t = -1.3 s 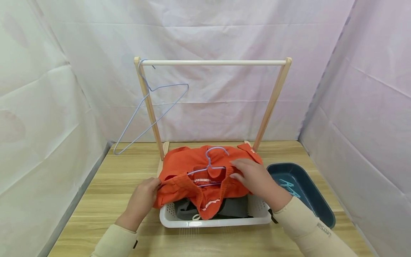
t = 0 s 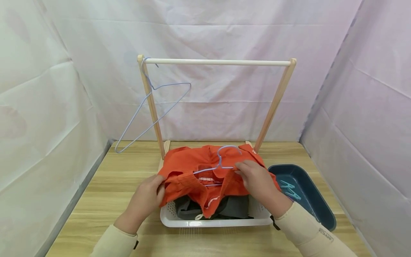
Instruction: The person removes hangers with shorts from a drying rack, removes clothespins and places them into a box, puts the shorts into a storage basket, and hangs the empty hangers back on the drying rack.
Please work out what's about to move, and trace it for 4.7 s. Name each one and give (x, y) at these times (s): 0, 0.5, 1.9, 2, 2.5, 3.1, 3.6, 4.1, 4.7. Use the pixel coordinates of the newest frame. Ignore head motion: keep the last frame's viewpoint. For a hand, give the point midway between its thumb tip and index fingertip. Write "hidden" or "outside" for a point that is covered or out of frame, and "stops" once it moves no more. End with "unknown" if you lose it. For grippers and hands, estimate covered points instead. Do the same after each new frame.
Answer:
orange shorts: (212, 177) (212, 176) (210, 176) (210, 176) (211, 175) (213, 173) (215, 172) (216, 169) (217, 169)
light blue wire hanger: (219, 173) (225, 172) (230, 172) (232, 171) (238, 169) (244, 167) (247, 165) (253, 159) (260, 152)
left hand: (163, 186) (178, 181) (190, 176) (190, 176) (185, 171) (179, 166) (172, 163) (165, 158) (165, 159)
right hand: (235, 172) (242, 172) (247, 173) (248, 172) (255, 170) (261, 169) (264, 167) (272, 163) (279, 156)

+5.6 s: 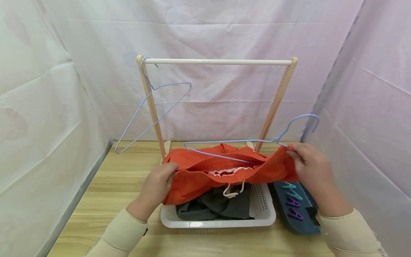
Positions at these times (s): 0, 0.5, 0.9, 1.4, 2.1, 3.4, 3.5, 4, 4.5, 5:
orange shorts: (223, 171) (222, 173) (220, 174) (217, 175) (214, 176) stops
light blue wire hanger: (270, 149) (265, 153) (256, 159) (249, 163) (246, 164) (241, 164) stops
left hand: (177, 172) (178, 181) (174, 184) (173, 192) (179, 198) (189, 205) (188, 203) (182, 202) (180, 186) (175, 173)
right hand: (291, 150) (283, 154) (276, 160) (269, 163) (265, 164) (259, 164) stops

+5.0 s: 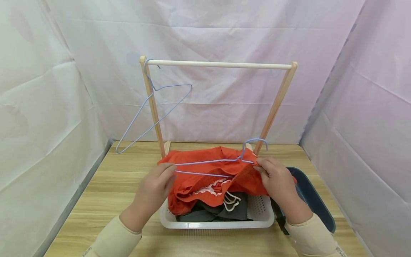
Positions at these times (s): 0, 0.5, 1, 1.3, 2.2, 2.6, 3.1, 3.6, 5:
light blue wire hanger: (239, 166) (236, 167) (231, 168) (229, 169) (221, 169) (214, 167) (206, 166) (193, 163) (173, 152)
left hand: (175, 174) (175, 169) (182, 172) (181, 173) (173, 174) (166, 171) (157, 168) (142, 165) (121, 165)
right hand: (257, 167) (254, 168) (247, 170) (246, 171) (245, 173) (246, 173) (245, 173) (246, 174) (250, 178)

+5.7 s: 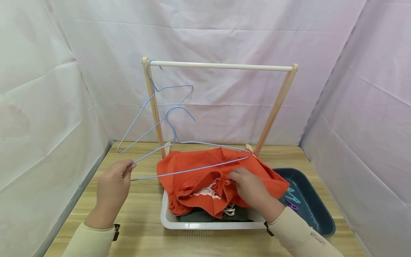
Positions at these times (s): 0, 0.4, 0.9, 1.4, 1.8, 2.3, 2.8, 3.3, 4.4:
light blue wire hanger: (180, 152) (182, 152) (183, 152) (184, 151) (184, 152) (183, 151) (182, 148) (182, 147) (183, 142)
left hand: (132, 166) (133, 166) (134, 166) (135, 166) (136, 165) (135, 166) (136, 164) (137, 164) (139, 160)
right hand: (230, 183) (218, 186) (207, 191) (198, 198) (196, 200) (194, 205) (194, 201) (198, 192) (250, 178)

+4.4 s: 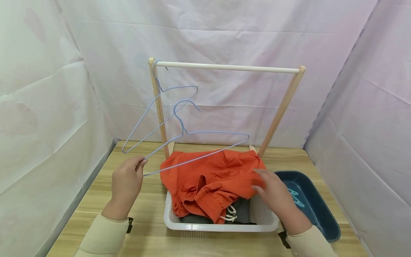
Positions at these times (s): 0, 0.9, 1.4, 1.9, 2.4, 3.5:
light blue wire hanger: (187, 143) (190, 130) (194, 118) (197, 106) (197, 99) (198, 97)
left hand: (143, 160) (145, 149) (150, 139) (155, 128) (157, 120) (161, 116)
right hand: (254, 181) (273, 198) (273, 203) (272, 209) stops

